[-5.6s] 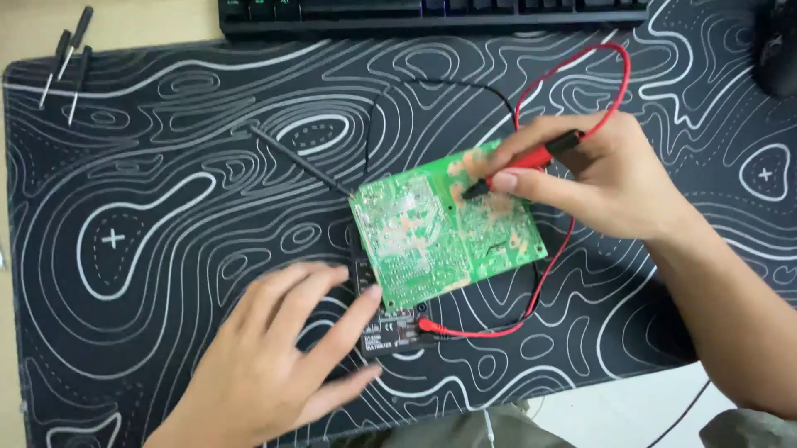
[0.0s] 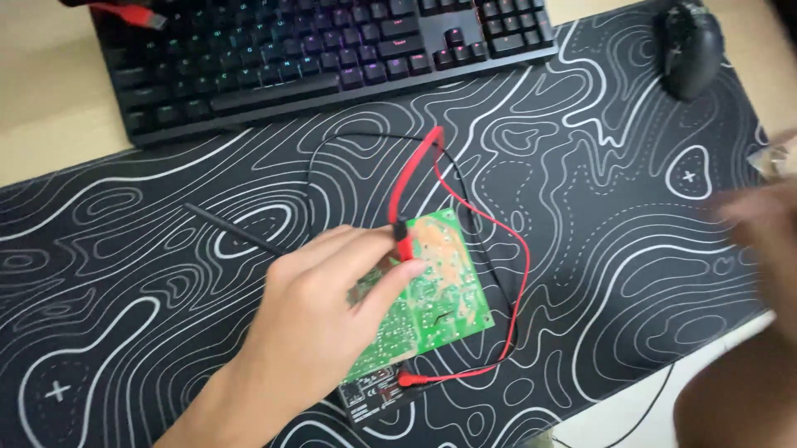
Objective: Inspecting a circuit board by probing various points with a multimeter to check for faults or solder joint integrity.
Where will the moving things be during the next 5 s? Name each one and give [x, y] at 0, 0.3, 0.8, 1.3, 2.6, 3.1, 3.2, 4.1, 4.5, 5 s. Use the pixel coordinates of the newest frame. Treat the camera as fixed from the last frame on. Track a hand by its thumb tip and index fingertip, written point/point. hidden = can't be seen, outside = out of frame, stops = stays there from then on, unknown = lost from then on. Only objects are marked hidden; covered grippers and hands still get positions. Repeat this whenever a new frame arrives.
red multimeter probe: [403, 245] [416, 245] [454, 279] [449, 282] [460, 214] [466, 212] [467, 209] [462, 200] [472, 190] [467, 201]
left hand: [417, 266]/[407, 253] [428, 275]/[407, 262] [302, 318]/[285, 337] [301, 298]/[290, 331] [310, 303]/[317, 328] [311, 303]/[314, 318] [307, 297]/[317, 306] [295, 259]/[299, 301] [306, 229]/[281, 299] [296, 238]/[301, 275]

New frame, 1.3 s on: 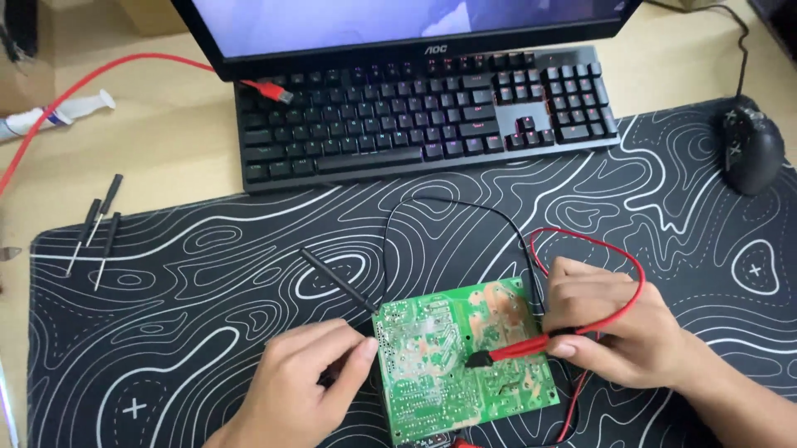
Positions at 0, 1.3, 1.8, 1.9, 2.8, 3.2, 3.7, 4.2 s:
red multimeter probe: [521, 348] [531, 282] [537, 281] [537, 279] [530, 268] [539, 260] stops
left hand: [372, 344]/[356, 376] [375, 350]/[378, 375] [375, 349]/[375, 366] [372, 343]/[378, 353] [368, 305]/[366, 346] [383, 279]/[353, 342] [374, 286]/[372, 321] [390, 295]/[348, 350]
right hand: [552, 346]/[552, 344] [577, 273]/[580, 293] [571, 279]/[564, 275] [571, 275]/[555, 268] [549, 273]/[535, 258] [534, 277]/[543, 253] [519, 285]/[520, 266] [533, 272]/[522, 260]

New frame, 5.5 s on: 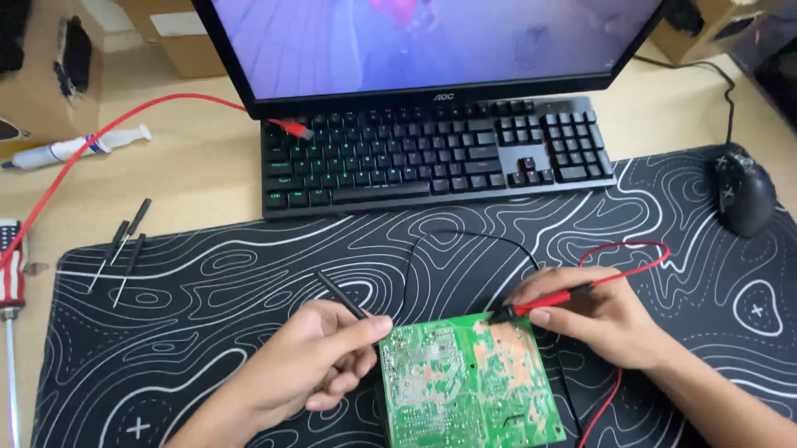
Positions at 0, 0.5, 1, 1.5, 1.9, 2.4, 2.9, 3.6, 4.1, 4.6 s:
left hand: [396, 325]/[360, 375] [397, 326]/[363, 377] [394, 333]/[364, 383] [390, 347]/[387, 368] [382, 322]/[400, 320] [387, 331]/[403, 339] stops

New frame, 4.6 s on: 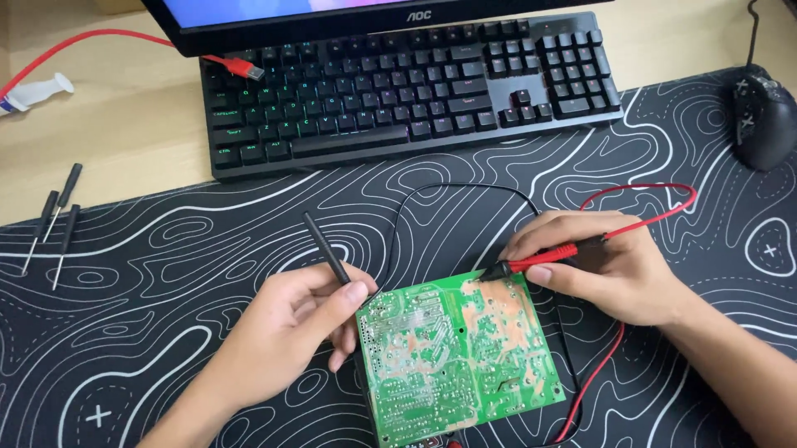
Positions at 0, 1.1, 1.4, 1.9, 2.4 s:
red multimeter probe: [542, 258] [547, 260] [518, 298] [508, 310] [498, 333]
right hand: [530, 274]/[513, 259] [536, 279]/[534, 258] [543, 305]/[511, 293] [532, 317]/[494, 297] [530, 351]/[495, 330]

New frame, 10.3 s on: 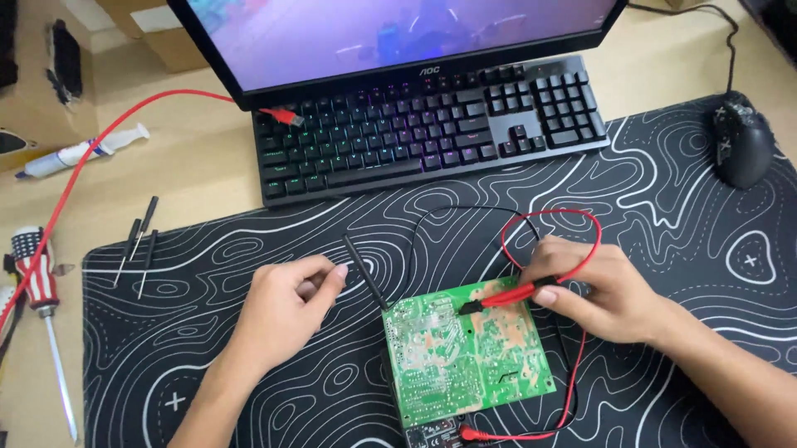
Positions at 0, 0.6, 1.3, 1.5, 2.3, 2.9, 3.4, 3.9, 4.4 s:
right hand: [536, 295]/[522, 288] [539, 299]/[541, 298] [540, 305]/[547, 307] [538, 305]/[548, 309] [540, 305]/[545, 312] [539, 307]/[544, 313] [540, 309]/[543, 314] stops

